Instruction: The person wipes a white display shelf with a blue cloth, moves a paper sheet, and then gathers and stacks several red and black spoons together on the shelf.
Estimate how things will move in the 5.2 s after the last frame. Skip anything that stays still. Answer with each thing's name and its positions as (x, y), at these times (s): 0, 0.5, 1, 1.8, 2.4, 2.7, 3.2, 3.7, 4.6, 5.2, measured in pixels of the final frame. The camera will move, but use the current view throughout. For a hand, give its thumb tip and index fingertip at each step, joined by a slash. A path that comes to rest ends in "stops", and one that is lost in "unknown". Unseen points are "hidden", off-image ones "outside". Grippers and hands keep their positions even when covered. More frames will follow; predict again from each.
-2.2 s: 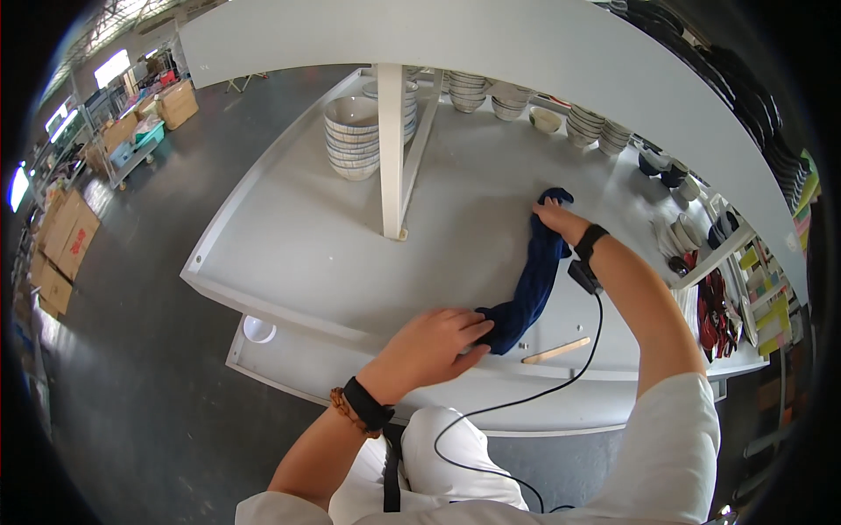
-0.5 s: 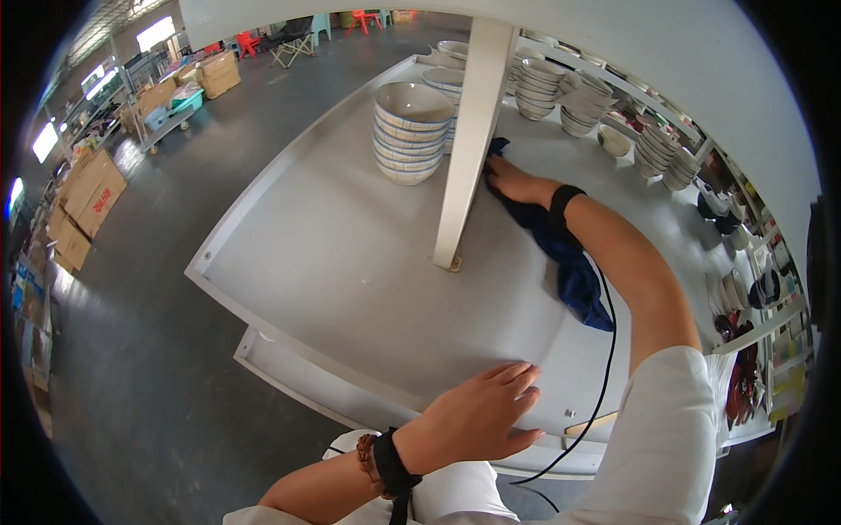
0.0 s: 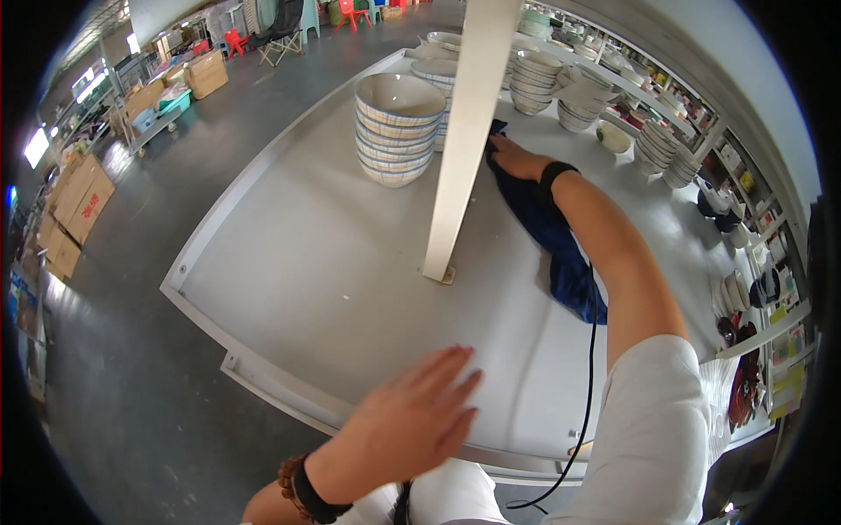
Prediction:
blue cloth: (549, 234) (537, 225) (543, 263) (541, 285) (519, 338) (507, 383) (485, 376) (467, 340) (565, 345) (576, 330)
left hand: (471, 415)/(479, 376) (434, 388)/(437, 362) (430, 382)/(436, 361) (428, 378)/(434, 356) (423, 372)/(432, 351) (419, 375)/(426, 342) (391, 357)/(389, 337) (359, 292)/(356, 279) (515, 438)/(530, 413) (526, 439)/(534, 399)
right hand: (492, 158)/(489, 140) (482, 137)/(479, 129) (481, 220)/(469, 188) (473, 202)/(473, 177) (477, 304)/(451, 271) (506, 384)/(473, 360) (514, 371)/(494, 338) (565, 362)/(534, 347) (497, 270)/(492, 231) (594, 264)/(591, 250)

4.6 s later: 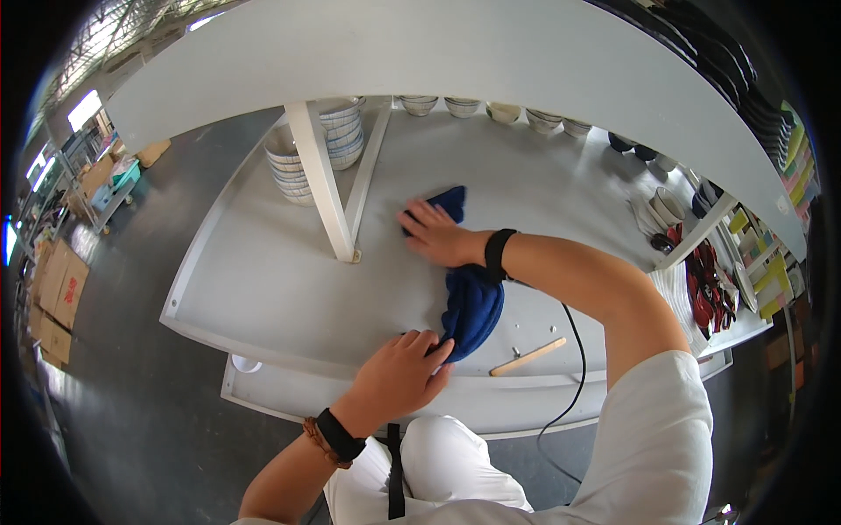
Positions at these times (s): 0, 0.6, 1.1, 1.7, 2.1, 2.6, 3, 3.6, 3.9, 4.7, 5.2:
blue cloth: (470, 289) (486, 277) (474, 292) (462, 247) (481, 247) (448, 239) (470, 238) (451, 270) (436, 305) (463, 277) (503, 264)
left hand: (439, 369)/(446, 346) (446, 367)/(444, 333) (444, 366)/(446, 341) (471, 346)/(454, 307) (466, 355)/(455, 314) (468, 362)/(452, 317) (465, 359)/(448, 315) (436, 365)/(431, 334) (422, 379)/(422, 365) (428, 357)/(433, 337) (447, 362)/(443, 330)
right hand: (405, 247)/(396, 219) (501, 222)/(499, 212) (427, 244)/(415, 223) (486, 189)/(484, 179) (481, 176)/(488, 167) (397, 170)/(394, 155) (498, 168)/(503, 157) (477, 258)/(459, 249) (443, 315)/(428, 279) (439, 230)/(439, 200) (534, 234)/(536, 208)

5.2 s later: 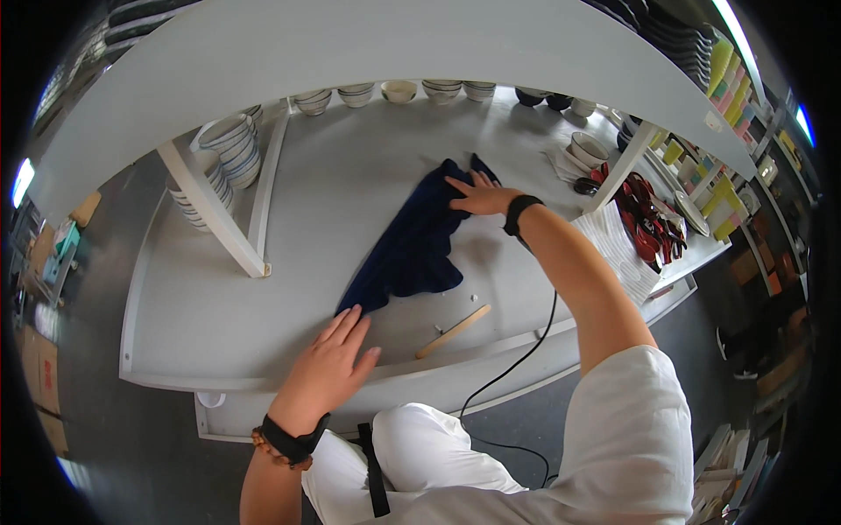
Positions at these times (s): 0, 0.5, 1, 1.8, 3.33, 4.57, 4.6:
blue cloth: (415, 243) (384, 290) (426, 205) (378, 184) (468, 173) (346, 291) (343, 296)
left hand: (373, 353)/(363, 323) (375, 352)/(377, 325) (433, 244)/(419, 211) (420, 230)/(402, 210) (425, 190)/(446, 194) (270, 307)/(271, 289) (264, 313)/(264, 296)
right hand: (447, 206)/(446, 178) (376, 310)/(358, 269) (423, 217)/(432, 194) (374, 197)/(370, 175) (456, 164)/(468, 145) (342, 275)/(319, 252) (334, 287)/(313, 260)

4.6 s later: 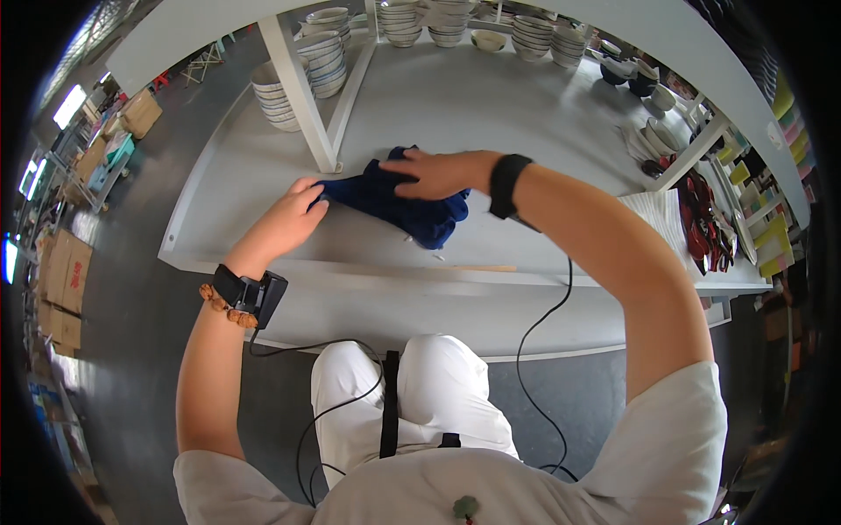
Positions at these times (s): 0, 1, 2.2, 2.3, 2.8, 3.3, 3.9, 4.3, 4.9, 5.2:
blue cloth: (407, 203) (423, 229) (379, 204) (367, 217) (505, 236) (605, 248) (510, 205) (567, 241) (612, 242) (612, 242)
left hand: (327, 203)/(329, 190) (335, 211)/(341, 204) (327, 216)/(335, 205) (319, 217)/(327, 203) (321, 219)/(331, 207) (323, 221)/(333, 209) (321, 220)/(329, 212) (317, 224)/(328, 212) (322, 228)/(333, 214) (326, 228)/(334, 215)
right hand: (401, 193)/(385, 167) (436, 260)/(417, 263) (369, 239)/(356, 212) (372, 257)/(348, 237) (536, 266)/(498, 262) (627, 256)/(602, 253) (511, 220)/(486, 209) (590, 271)/(566, 272) (658, 307)/(659, 244) (685, 249)/(677, 240)

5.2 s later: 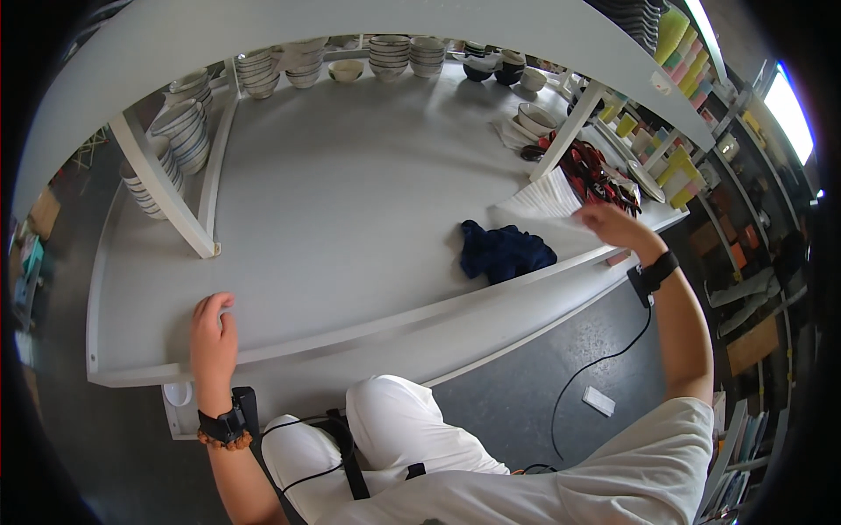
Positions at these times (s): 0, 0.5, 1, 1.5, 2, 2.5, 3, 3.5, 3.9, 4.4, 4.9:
blue cloth: (503, 252) (503, 252) (503, 252) (503, 252) (503, 252) (436, 269) (521, 247) (484, 253) (573, 196) (554, 204) (510, 242)
white paper sheet: (545, 214) (406, 149) (278, 193) (273, 199) (285, 208) stops
left hand: (222, 315)/(226, 300) (224, 310)/(227, 297) (225, 314)/(230, 300) (225, 312)/(230, 299) (220, 319)/(225, 300) (226, 314)/(228, 292) (230, 310)/(225, 286) (216, 320)/(215, 288) (199, 333)/(202, 305) (209, 332)/(213, 304) (431, 269)/(414, 271)
right hand: (585, 220)/(574, 215) (373, 177)/(359, 171) (211, 239)/(219, 234) (259, 240)/(266, 202) (403, 270)/(388, 223) (427, 277)/(407, 243) (530, 250)/(519, 230) (423, 278)/(404, 261) (508, 243)/(502, 222) (459, 259)/(463, 231) (433, 300)/(421, 278)

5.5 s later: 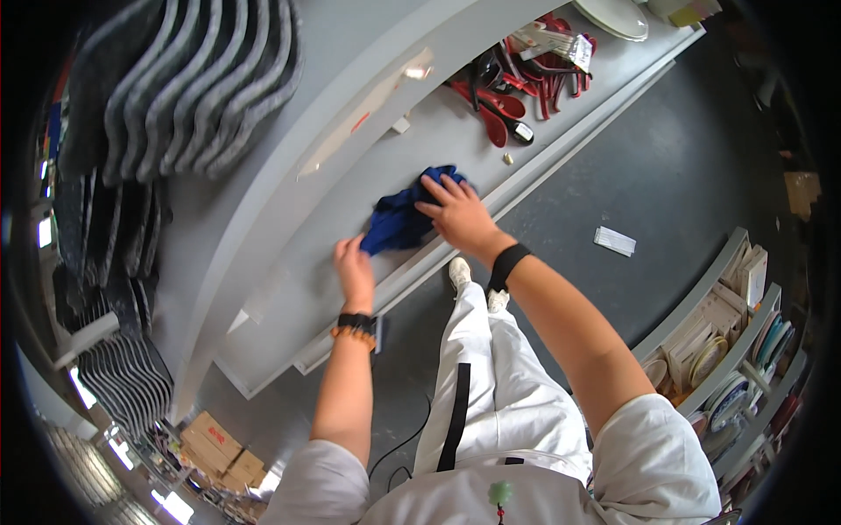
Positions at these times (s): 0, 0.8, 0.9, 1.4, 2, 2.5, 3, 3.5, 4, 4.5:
blue cloth: (410, 214) (401, 207) (421, 189) (416, 203) (458, 176) (481, 151) (446, 187) (430, 192) (419, 236) (410, 249)
left hand: (361, 254)/(361, 236) (364, 203)/(338, 182) (385, 194)/(365, 165) (393, 247)/(376, 218) (436, 221)/(413, 193) (466, 201)/(452, 169) (432, 233)/(418, 209) (441, 237)/(430, 212) (434, 238)/(426, 213) (433, 220)/(420, 195)
right hand: (433, 225)/(415, 211) (421, 236)/(422, 217) (429, 223)/(440, 199) (422, 234)/(421, 217) (474, 195)/(473, 187) (492, 181)/(490, 172) (468, 215)/(459, 199) (470, 205)/(452, 193) (461, 196)/(449, 189) (459, 185)/(450, 176)

